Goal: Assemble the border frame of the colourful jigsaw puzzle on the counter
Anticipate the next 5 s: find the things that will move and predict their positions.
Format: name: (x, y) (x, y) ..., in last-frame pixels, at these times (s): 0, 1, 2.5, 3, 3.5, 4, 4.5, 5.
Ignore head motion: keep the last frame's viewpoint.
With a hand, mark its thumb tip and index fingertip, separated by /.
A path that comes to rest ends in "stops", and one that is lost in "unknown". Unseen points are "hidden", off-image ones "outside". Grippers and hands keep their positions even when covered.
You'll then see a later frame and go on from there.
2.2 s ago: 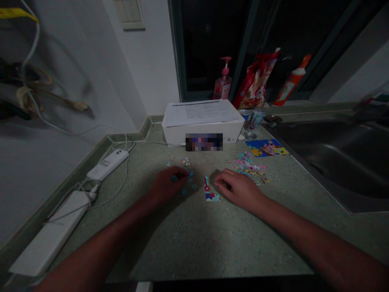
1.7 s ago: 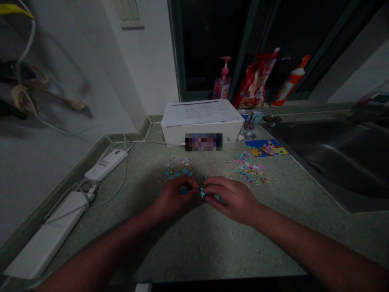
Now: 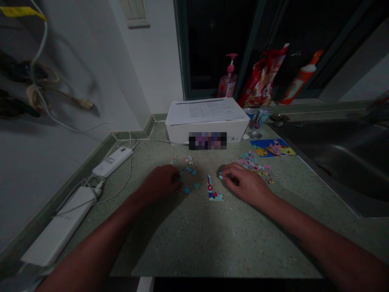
left hand: (178, 182)/(179, 181) (179, 184)/(182, 181) (195, 172)/(197, 172) (202, 170)/(206, 170) (201, 171)/(206, 171) stops
right hand: (226, 178)/(222, 179) (226, 178)/(222, 180) (225, 180)/(220, 181) (225, 181)/(220, 182) (225, 181)/(219, 182) (225, 181)/(219, 182) (216, 190)/(211, 190) (215, 196)/(208, 193)

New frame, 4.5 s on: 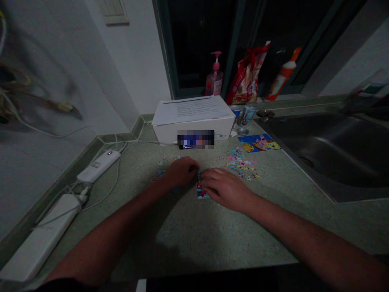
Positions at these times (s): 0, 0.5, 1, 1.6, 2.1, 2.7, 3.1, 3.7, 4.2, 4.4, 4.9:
light turquoise puzzle piece: hidden hidden hidden (209, 175) (210, 175) (210, 175) (203, 173) stops
left hand: (193, 171)/(198, 171) (193, 171)/(198, 171) (193, 172)/(197, 171) (191, 169)/(195, 170) (199, 190)/(202, 179) (200, 197)/(202, 182) (201, 198)/(203, 183) (201, 198)/(203, 183) (200, 198)/(203, 183) (198, 192)/(200, 183) (202, 199)/(203, 194)
right hand: (204, 188)/(200, 189) (203, 193)/(197, 191) (203, 193)/(197, 191) (214, 174)/(210, 173) (212, 177)/(208, 174) (213, 176)/(209, 175) (208, 173)/(204, 171) stops

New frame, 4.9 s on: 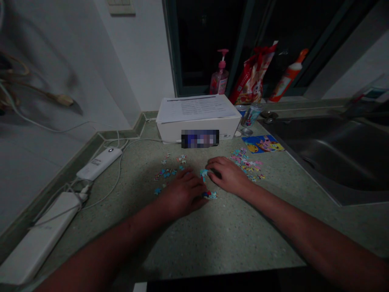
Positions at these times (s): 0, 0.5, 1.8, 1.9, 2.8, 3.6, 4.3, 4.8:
left hand: (207, 199)/(207, 194) (208, 200)/(206, 193) (189, 179)/(188, 181) (189, 179)/(188, 181) (189, 179)/(188, 181) (160, 162)/(164, 160) (159, 164)/(162, 163) (160, 165)/(162, 164)
right hand: (210, 172)/(206, 171) (209, 172)/(205, 170) (218, 177)/(213, 175) stops

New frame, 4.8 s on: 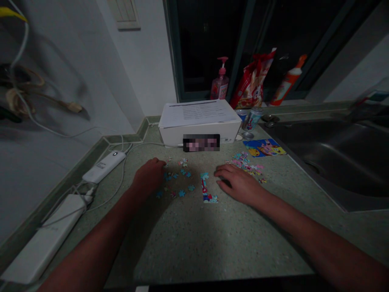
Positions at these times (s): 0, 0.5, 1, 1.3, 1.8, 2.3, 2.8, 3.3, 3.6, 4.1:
left hand: (162, 168)/(164, 168) (152, 174)/(154, 177) (154, 179)/(155, 181) (156, 182)/(155, 183) (160, 172)/(163, 173) (160, 174)/(162, 177) (161, 177)/(164, 178) (174, 177)/(174, 174) stops

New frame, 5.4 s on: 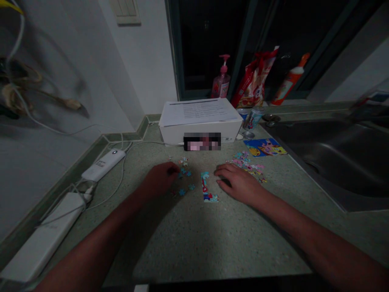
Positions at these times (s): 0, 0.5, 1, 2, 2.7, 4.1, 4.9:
blue puzzle piece: hidden (176, 180) (201, 197) (219, 173) stops
left hand: (175, 174)/(179, 173) (186, 181)/(190, 182) (198, 193)/(199, 194) (167, 169)/(169, 168) (168, 171)/(170, 173) (155, 174)/(158, 176) (161, 173)/(164, 175)
right hand: (220, 181)/(215, 178) (214, 182)/(208, 180) (205, 201)/(198, 194) (223, 174)/(218, 173) stops

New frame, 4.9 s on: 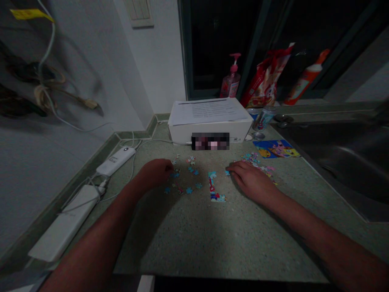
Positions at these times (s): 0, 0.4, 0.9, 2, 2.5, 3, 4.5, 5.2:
blue edge puzzle piece: (168, 191) (168, 191) (167, 190) (210, 194) (221, 173) stops
left hand: (169, 171)/(171, 173) (165, 178)/(167, 182) (165, 191)/(165, 190) (209, 193)/(203, 190) (212, 199)/(215, 187) (215, 204)/(216, 189) (214, 204)/(216, 188) (211, 199)/(213, 182)
right hand: (233, 173)/(225, 172) (232, 172)/(226, 172) (232, 173)/(225, 172) (212, 196)/(208, 192) (224, 175)/(221, 172) (222, 175)/(218, 173) (219, 175)/(216, 172) (231, 173)/(225, 168)

